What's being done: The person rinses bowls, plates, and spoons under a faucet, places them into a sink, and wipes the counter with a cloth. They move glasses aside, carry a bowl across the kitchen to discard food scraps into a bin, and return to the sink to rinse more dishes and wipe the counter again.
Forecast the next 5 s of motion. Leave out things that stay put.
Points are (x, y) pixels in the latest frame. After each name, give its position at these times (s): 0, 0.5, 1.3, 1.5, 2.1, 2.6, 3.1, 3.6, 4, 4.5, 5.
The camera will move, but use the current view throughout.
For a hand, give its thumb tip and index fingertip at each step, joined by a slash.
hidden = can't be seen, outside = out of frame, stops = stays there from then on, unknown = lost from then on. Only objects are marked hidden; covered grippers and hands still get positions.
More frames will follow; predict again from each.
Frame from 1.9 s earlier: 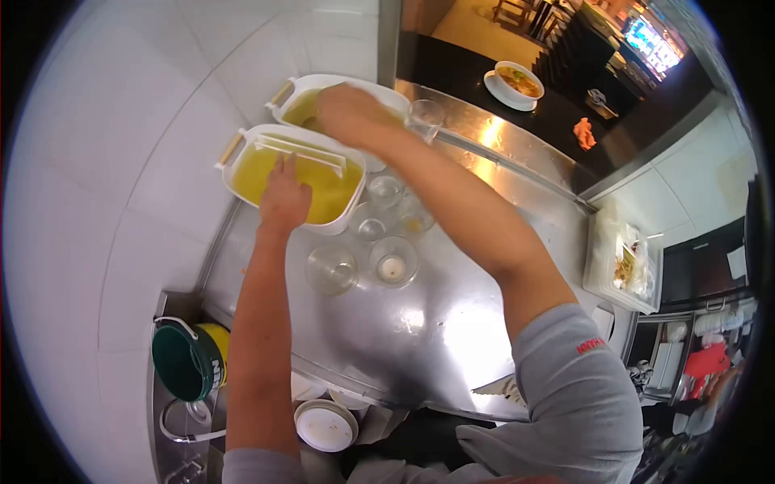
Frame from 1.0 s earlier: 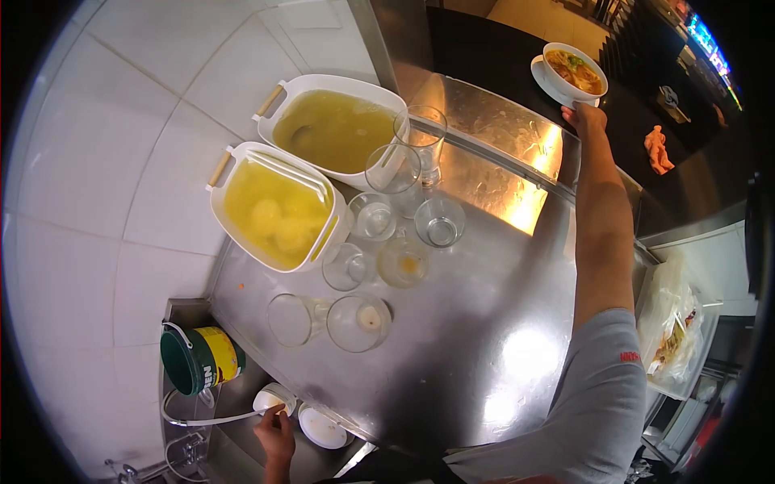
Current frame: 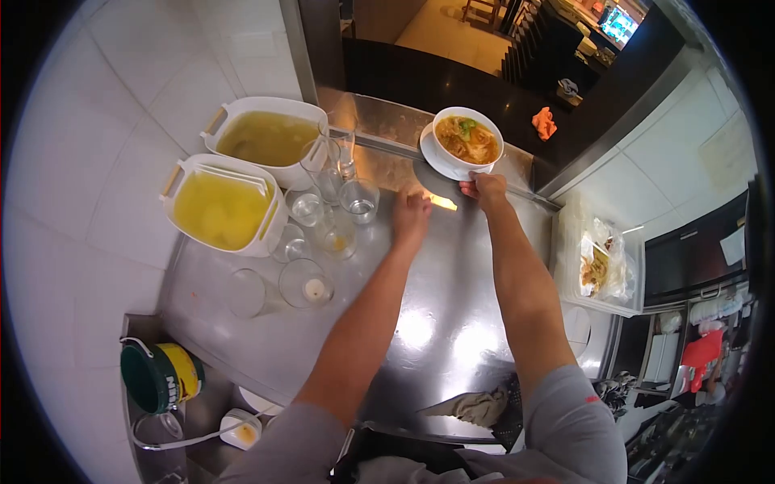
white soup bowl: (467, 139) (462, 176) (417, 316) (409, 322) (423, 311) (453, 295) (603, 324) (626, 464) outside outside outside
white round plate: (451, 154) (444, 194) (402, 314) (392, 333) stops
crumpled white napkin: hidden hidden hidden hidden hidden (377, 311) (409, 337) (380, 271) (393, 313) outside (567, 482)
left hand: (417, 191)/(417, 185) (433, 208)/(424, 193) (391, 336)/(381, 321) (381, 351)/(368, 337) (406, 355)/(367, 330) (392, 334)/(391, 311) (400, 327)/(402, 311) (392, 268)/(367, 260) (398, 297)/(395, 292) (619, 480)/(604, 483) outside/(563, 481)
right hand: (470, 173)/(470, 175) (469, 211)/(471, 214) (449, 309)/(444, 310) (445, 318)/(442, 316) (462, 311)/(455, 310) (481, 299)/(473, 299) (614, 338)/(605, 323) (630, 466)/(624, 461) outside outside outside

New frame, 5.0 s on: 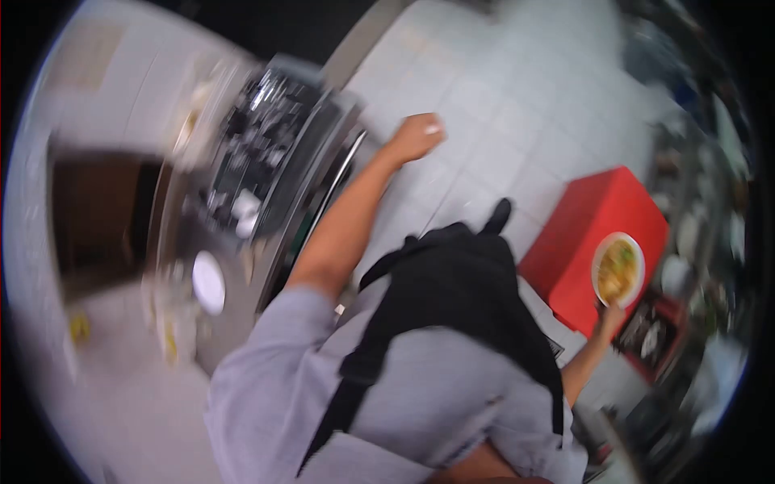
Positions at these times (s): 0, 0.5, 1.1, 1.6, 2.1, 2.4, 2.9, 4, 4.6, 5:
white soup bowl: (618, 270) (657, 217) (699, 100) hidden (684, 36) (687, 51) (680, 64) outside (133, 215) (141, 227)
crumpled white napkin: (432, 128) (477, 76) (506, 45) (583, 28) (629, 25) (650, 26) (637, 28) hidden hidden hidden
left hand: (439, 134)/(434, 133) (402, 268)/(398, 272) (506, 41)/(506, 46) (553, 44)/(552, 46) (598, 18)/(598, 21) (652, 25)/(649, 23) (620, 15)/(614, 19) (500, 187)/(497, 191) (389, 326)/(394, 321) (219, 307)/(225, 308)
right hand: (613, 294)/(609, 293) (655, 237)/(652, 235) (704, 114)/(699, 112) unknown

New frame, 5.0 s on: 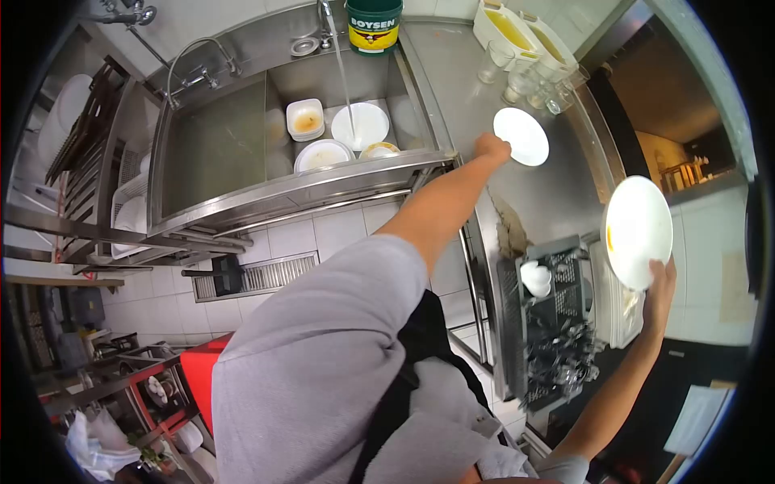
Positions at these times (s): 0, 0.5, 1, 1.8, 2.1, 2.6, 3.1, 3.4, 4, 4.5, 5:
white soup bowl: (638, 232) (607, 148) (422, 64) (332, 96) (337, 94) (367, 104) (369, 116) (370, 131) (374, 145) (379, 149) (383, 154)
white round plate: (521, 137) (502, 133) (322, 137) (325, 169) stops
left hand: (503, 145)/(495, 147) (485, 122)/(477, 116) (304, 132)/(297, 128) (306, 162)/(297, 164) (316, 151)/(306, 153) (376, 158)/(381, 156) (372, 156)/(381, 153) (364, 153)/(374, 150) (369, 155)/(377, 150) (366, 140)/(368, 142) (342, 65)/(344, 66)
right hand: (657, 262)/(656, 243) (630, 163)/(628, 156) (462, 71)/(462, 67) (350, 109)/(355, 107) (359, 100)/(365, 95) (386, 109)/(385, 99) (385, 119)/(382, 110) (383, 133)/(380, 129) (389, 147)/(388, 144) (346, 89)/(342, 94) (353, 86)/(350, 82)

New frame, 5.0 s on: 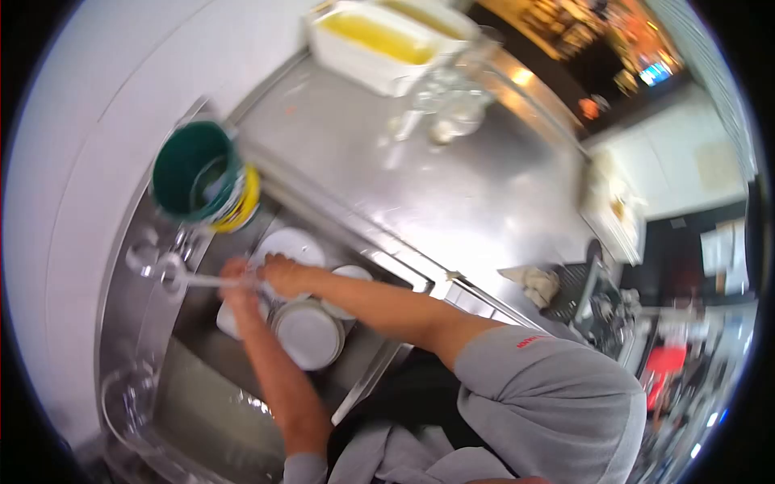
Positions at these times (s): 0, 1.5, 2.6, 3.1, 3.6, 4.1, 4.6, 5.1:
beige wiping cloth: (535, 284) (562, 140) (547, 106) (552, 86) (502, 65) (570, 162) (539, 148) (569, 184)
left hand: (231, 264)/(231, 257) (359, 169)/(323, 154) (360, 161)/(333, 137) (359, 162)/(332, 141) (365, 161)/(333, 144) (365, 162)/(328, 150) stops
right hand: (276, 287)/(266, 282) (573, 137)/(572, 139) (545, 99)/(545, 100) (547, 82)/(551, 84) (510, 88)/(508, 88) (565, 167)/(574, 167) (517, 143)/(518, 141) (549, 165)/(558, 164)

